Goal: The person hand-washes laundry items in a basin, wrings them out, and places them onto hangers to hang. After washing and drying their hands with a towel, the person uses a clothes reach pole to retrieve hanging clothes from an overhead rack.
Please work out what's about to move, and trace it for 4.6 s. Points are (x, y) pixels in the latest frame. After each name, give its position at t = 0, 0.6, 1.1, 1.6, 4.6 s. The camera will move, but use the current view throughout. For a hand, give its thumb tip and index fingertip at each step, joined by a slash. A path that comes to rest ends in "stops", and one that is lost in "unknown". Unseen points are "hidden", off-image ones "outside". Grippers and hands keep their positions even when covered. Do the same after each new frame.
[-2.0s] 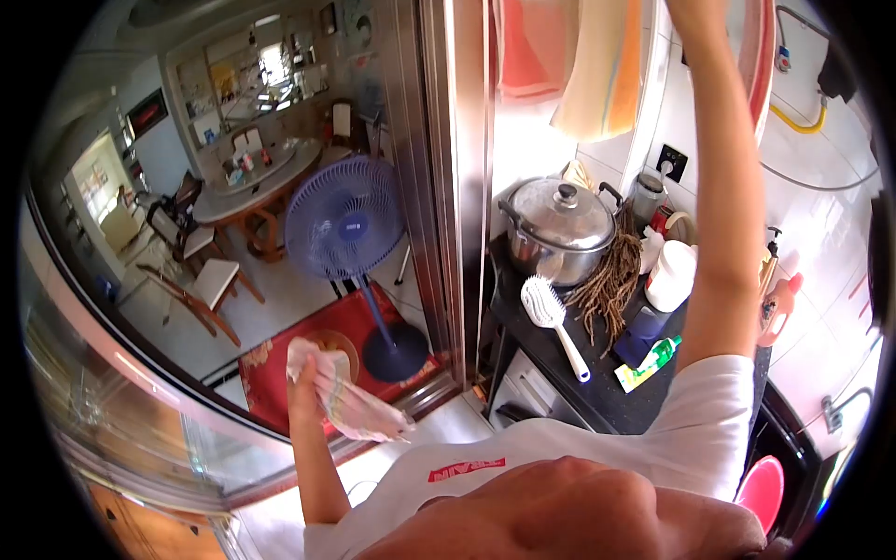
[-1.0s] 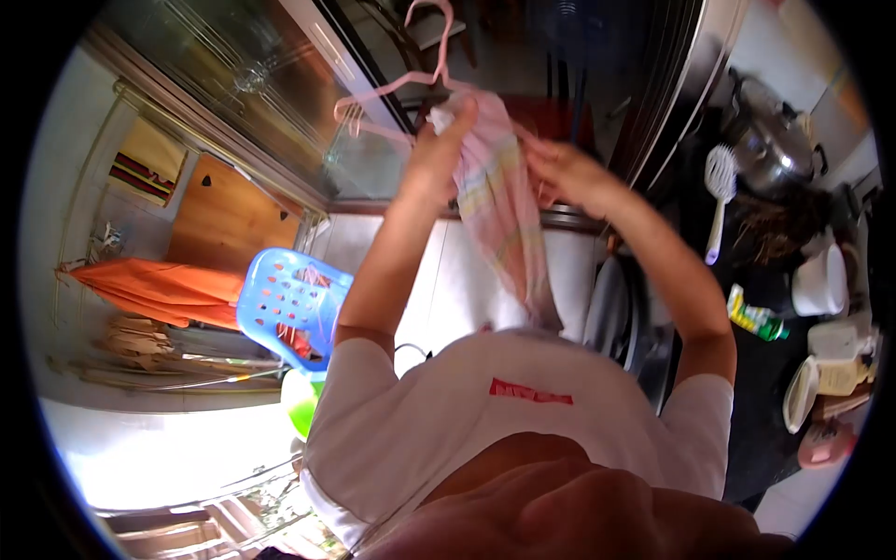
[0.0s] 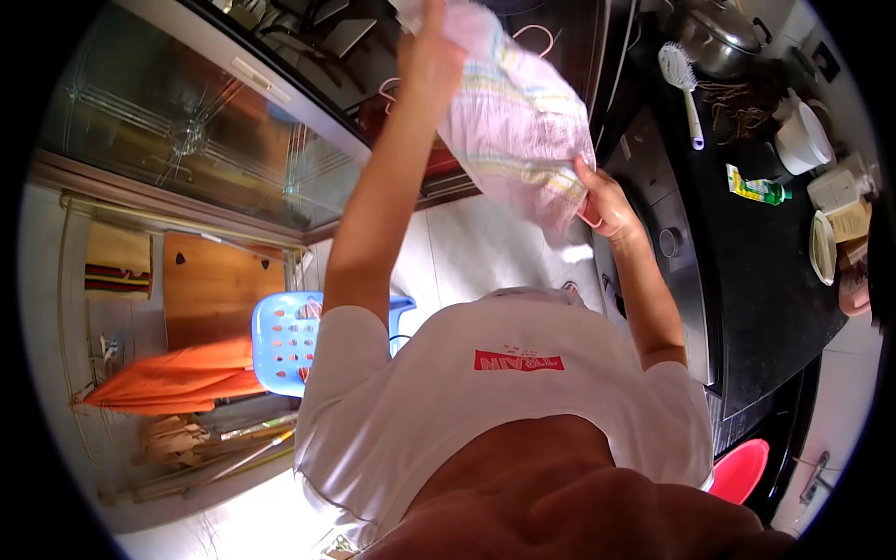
pink striped towel: (515, 126) (570, 196) (565, 173) (582, 144) hidden
pink clothes hanger: (529, 53) (548, 97) (596, 76) (647, 81) hidden
left hand: (427, 5)/(447, 5) (537, 137)/(530, 130) (493, 114)/(501, 113) (490, 63)/(497, 67) unknown
right hand: (581, 159)/(556, 164) (600, 175)/(583, 180) (638, 159)/(613, 152) (666, 112)/(649, 133) unknown

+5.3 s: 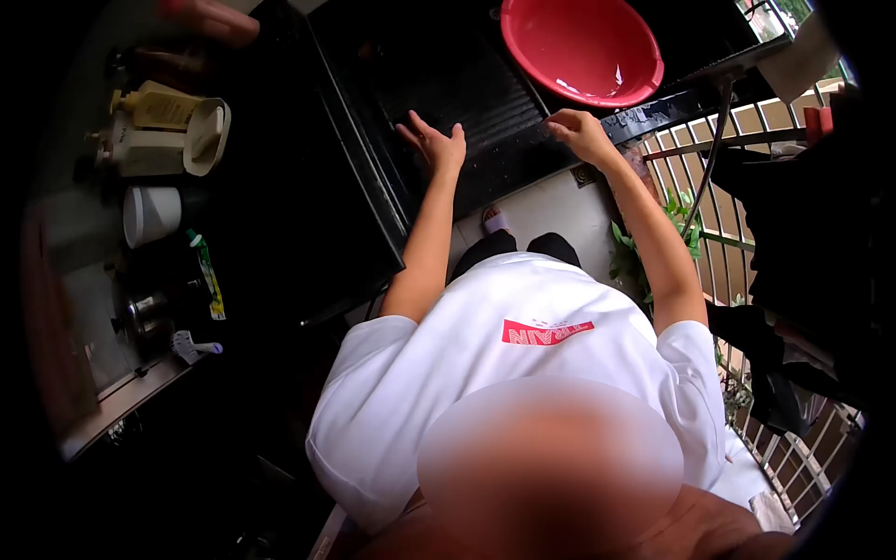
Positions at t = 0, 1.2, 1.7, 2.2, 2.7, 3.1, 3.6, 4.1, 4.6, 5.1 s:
wet black sock: hidden (566, 47) (554, 56) (558, 63) (562, 69) (552, 35) (557, 67) (546, 50) (561, 49) (570, 16)
left hand: (455, 127)/(412, 113) (545, 63)/(552, 78) (534, 45)/(544, 53) (541, 28)/(553, 33) (540, 60)/(550, 71) (542, 29)/(552, 40) (536, 56)/(545, 75) (537, 44)/(550, 48) (538, 38)/(558, 53) (544, 0)/(565, 11)
right hand: (548, 124)/(546, 119) (565, 43)/(564, 42) (556, 41)/(558, 43) (543, 26)/(551, 34) (559, 47)/(564, 52) (547, 37)/(552, 43) (564, 45)/(564, 39) (547, 50)/(548, 48) (564, 41)/(566, 38) outside

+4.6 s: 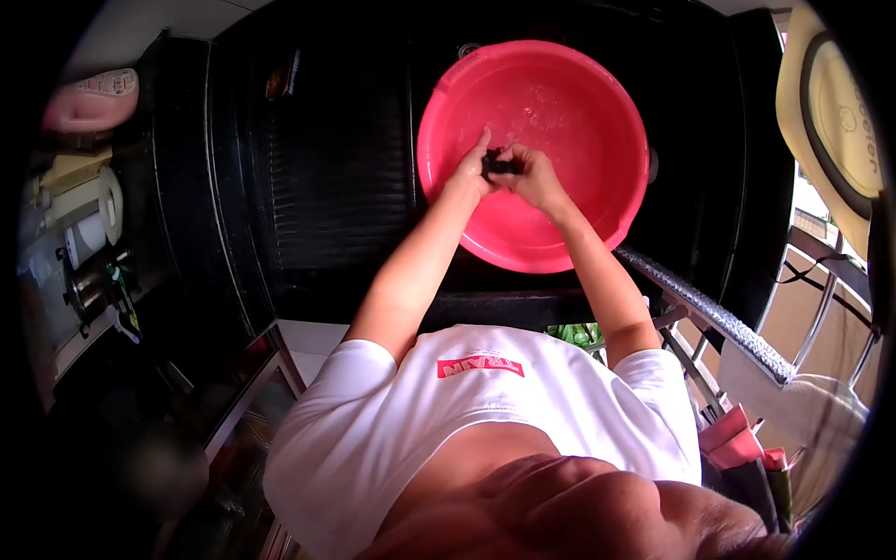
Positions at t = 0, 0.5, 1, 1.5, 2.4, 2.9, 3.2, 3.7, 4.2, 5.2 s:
wet black sock: (500, 165) (505, 164) (430, 227) (393, 256) (440, 193) (439, 349) (445, 271) (487, 249) (480, 475) (460, 199)
left hand: (487, 129)/(506, 155) (477, 126)/(514, 142) (436, 178)/(463, 174) (333, 235)/(450, 214) (454, 197)/(435, 178) (461, 338)/(481, 320) (477, 247)/(469, 229) (499, 266)/(475, 280) (498, 448)/(480, 431) (461, 198)/(451, 190)
right hand: (499, 168)/(507, 162) (523, 116)/(503, 125) (445, 227)/(451, 215) (390, 222)/(384, 190) (474, 132)/(443, 142) (437, 327)/(408, 339) (476, 215)/(434, 254) (494, 210)/(462, 183) (514, 521)/(424, 516) (488, 145)/(468, 151)

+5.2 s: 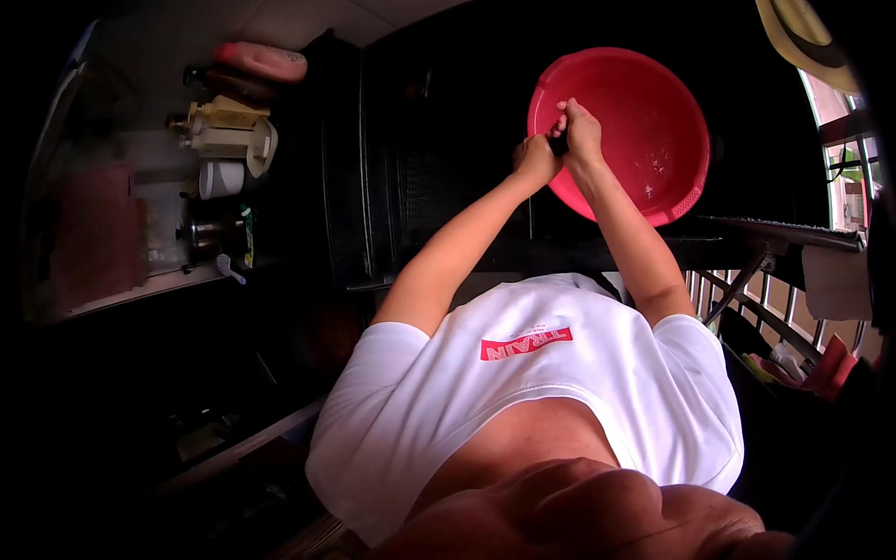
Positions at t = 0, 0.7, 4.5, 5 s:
wet black sock: (557, 144) (376, 200) hidden hidden
blue hanger with black socks: hidden hidden (48, 244) (70, 267)
left hand: (558, 147)/(551, 145) (336, 213)/(349, 202) unknown
right hand: (570, 97)/(558, 104) (381, 160)/(376, 169) unknown

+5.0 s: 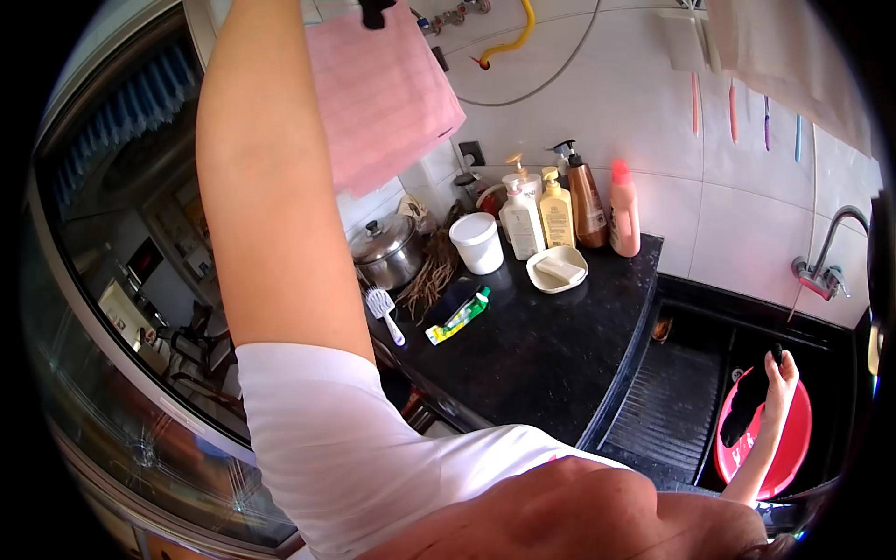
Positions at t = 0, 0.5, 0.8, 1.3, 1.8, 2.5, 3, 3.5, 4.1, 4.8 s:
wet black sock: hidden (725, 375) (680, 323) (531, 304) (631, 299) (614, 347) (620, 348) (635, 335) (583, 352) (402, 42)
blue hanger with black socks: (341, 69) (344, 139) (350, 195) (495, 280) (510, 316) (537, 337) (535, 337) (518, 339) (493, 341) (324, 77)

